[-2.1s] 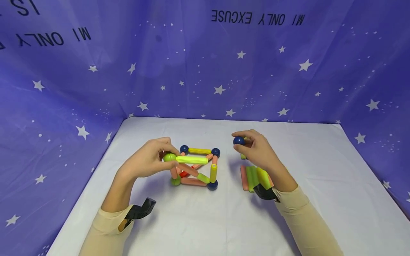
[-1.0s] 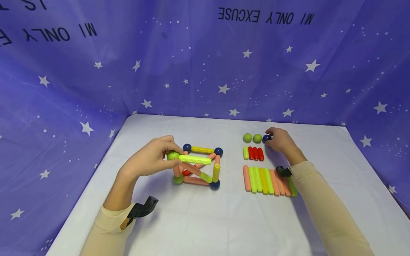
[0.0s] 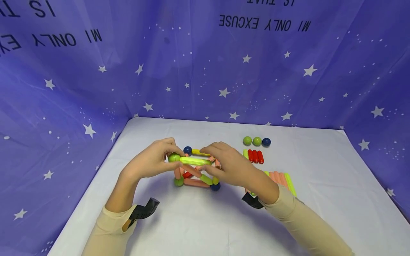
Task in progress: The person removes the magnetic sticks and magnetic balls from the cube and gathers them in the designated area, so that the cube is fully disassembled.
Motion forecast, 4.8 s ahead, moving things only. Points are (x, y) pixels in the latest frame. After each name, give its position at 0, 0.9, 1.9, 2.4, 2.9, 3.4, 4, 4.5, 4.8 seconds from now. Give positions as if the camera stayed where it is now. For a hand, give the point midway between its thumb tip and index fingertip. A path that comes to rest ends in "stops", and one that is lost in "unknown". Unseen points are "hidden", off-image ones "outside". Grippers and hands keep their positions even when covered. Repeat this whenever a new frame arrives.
long lime green magnetic stick: (195, 161) (218, 152) (298, 177) (296, 186) stops
long yellow magnetic stick: (216, 180) (216, 180) (216, 180) (216, 180) (216, 180) (217, 175) (230, 187) (253, 172) (284, 165)
right hand: (201, 160) (216, 154) (297, 177) (290, 173) (237, 164) (212, 178) (225, 190) (253, 175) (283, 167)

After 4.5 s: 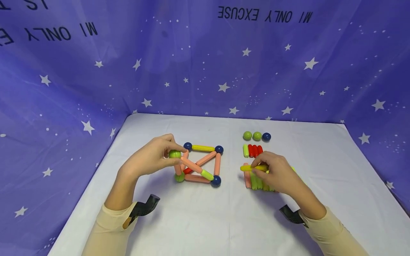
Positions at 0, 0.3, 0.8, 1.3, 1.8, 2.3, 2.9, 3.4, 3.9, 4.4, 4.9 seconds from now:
long yellow magnetic stick: (254, 168) (284, 161) (307, 174) (303, 184) stops
long pink magnetic stick: (192, 165) (192, 165) (192, 165) (192, 165) (192, 165) (192, 165) (188, 164) (191, 166) (212, 149) (257, 148) (289, 160)
right hand: (253, 170) (284, 162) (307, 175) (295, 173) (254, 163) (200, 166) (184, 169) (183, 171) (207, 152) (251, 147) (285, 159)

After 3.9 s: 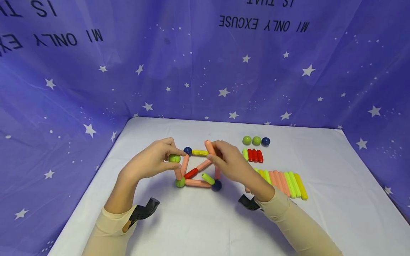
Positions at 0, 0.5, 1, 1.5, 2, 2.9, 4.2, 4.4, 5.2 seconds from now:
long pink magnetic stick: (212, 152) (257, 152) (288, 163) (308, 180) (306, 185) stops
short lime green magnetic stick: (208, 178) (208, 178) (208, 178) (208, 178) (208, 178) (208, 178) (207, 187) (214, 182) (265, 151)
right hand: (207, 155) (251, 151) (284, 162) (306, 180) (303, 177) (233, 169) (207, 190) (211, 186) (264, 152)

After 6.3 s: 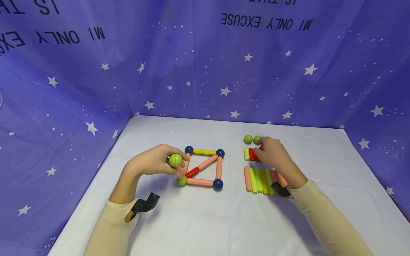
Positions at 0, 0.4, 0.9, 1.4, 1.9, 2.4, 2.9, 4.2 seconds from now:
green magnetic ball: (176, 160) (176, 160) (179, 163) (205, 133) (254, 128) (277, 135) (276, 142) (277, 141)
long pink magnetic stick: (179, 171) (180, 171) (180, 170) (180, 170) (179, 170) (179, 170) (179, 170) (180, 161)
left hand: (182, 172) (179, 178) (179, 176) (180, 178) stops
right hand: (256, 148) (218, 156) (171, 166) (201, 133) (250, 127) (275, 135) (276, 140) (180, 163)

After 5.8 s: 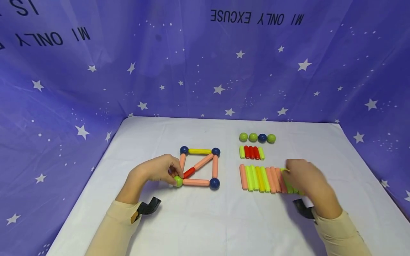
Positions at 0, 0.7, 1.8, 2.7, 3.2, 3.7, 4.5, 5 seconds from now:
dark blue magnetic ball: (214, 183) (212, 186) (272, 142) (280, 136) stops
long pink magnetic stick: (215, 167) (215, 167) (215, 167) (215, 167) (215, 167) (215, 167) (227, 161) (287, 154)

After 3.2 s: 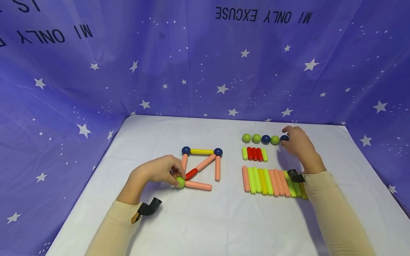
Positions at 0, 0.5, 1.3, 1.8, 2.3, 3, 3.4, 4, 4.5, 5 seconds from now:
long pink magnetic stick: (218, 169) (218, 169) (230, 163) (292, 157) (321, 177) (319, 181) stops
long pink magnetic stick: (198, 186) (198, 186) (198, 186) (198, 186) (198, 186) (198, 186) (198, 186) (196, 187) (215, 185) (259, 165)
right hand: (281, 137) (222, 164) (226, 169) (292, 161) (320, 182) (285, 169) (219, 173) (191, 189) (211, 185) (258, 166)

